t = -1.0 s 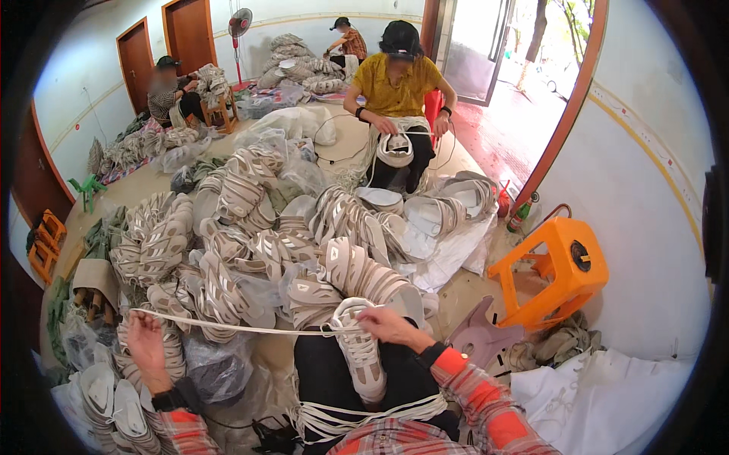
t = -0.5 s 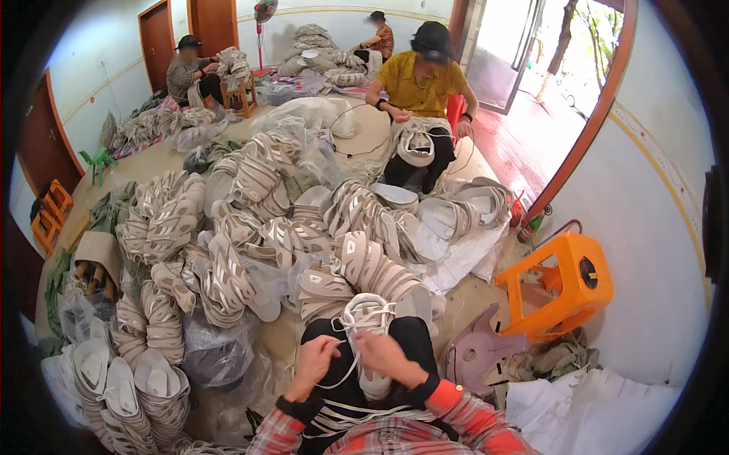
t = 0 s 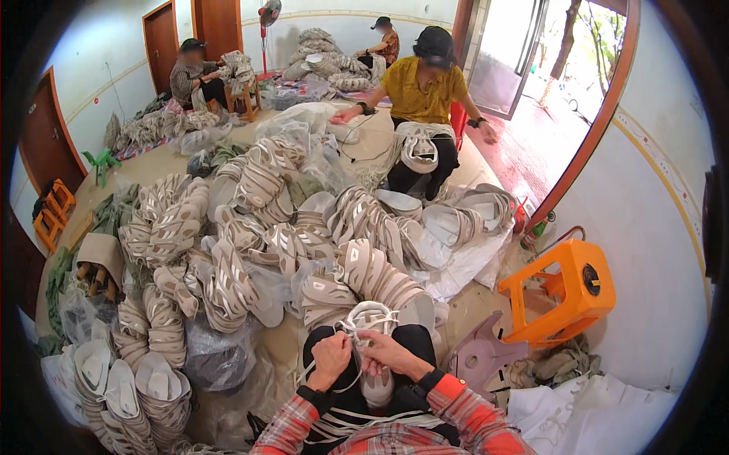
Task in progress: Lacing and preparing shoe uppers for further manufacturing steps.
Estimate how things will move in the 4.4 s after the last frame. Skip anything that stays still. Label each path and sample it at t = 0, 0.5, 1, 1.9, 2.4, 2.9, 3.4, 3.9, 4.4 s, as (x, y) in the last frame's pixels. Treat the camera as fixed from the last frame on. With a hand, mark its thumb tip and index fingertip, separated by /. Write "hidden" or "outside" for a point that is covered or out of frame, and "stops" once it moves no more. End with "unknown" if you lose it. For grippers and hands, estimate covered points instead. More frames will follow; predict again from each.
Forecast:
white flat shoelace: (346, 339) (353, 340) (354, 336) (391, 323) (413, 326) (345, 330) (331, 339) (315, 345) (343, 313)
left hand: (350, 338)/(345, 341) (350, 341)/(346, 344) (292, 348)/(299, 343) (352, 350)/(348, 341) (376, 336)/(375, 332) (276, 314)/(284, 322) (247, 317)/(257, 320) (211, 308)/(220, 308) (234, 301)/(243, 314)
right hand: (362, 349)/(358, 337) (360, 334)/(357, 333) (388, 300)/(391, 300) (556, 228)/(552, 219) (570, 246)/(565, 238) (391, 356)/(380, 343) (391, 362)/(382, 345) (388, 357)/(383, 344) (381, 346)/(381, 335)

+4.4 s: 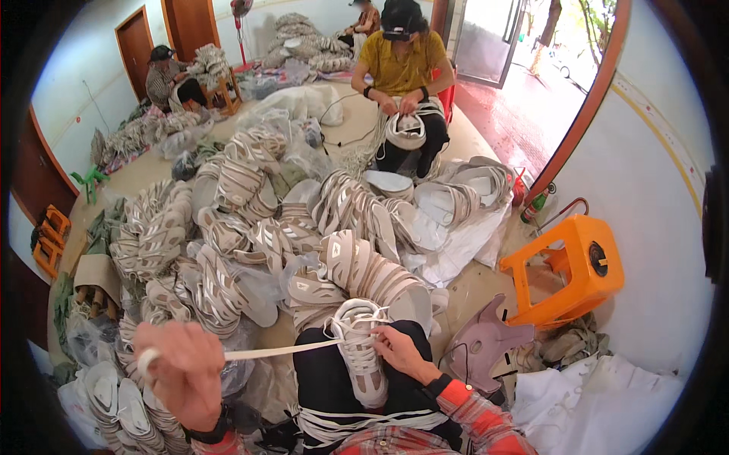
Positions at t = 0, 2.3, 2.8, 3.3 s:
white flat shoelace: (296, 348) (373, 329) (353, 322) (355, 328)
left hand: (173, 348)/(188, 357) (373, 329)/(372, 328) (336, 315)/(332, 312) (293, 310)/(297, 311)
right hand: (375, 345)/(374, 333) (380, 327)/(381, 319) (358, 342)/(366, 334) (390, 346)/(391, 342)

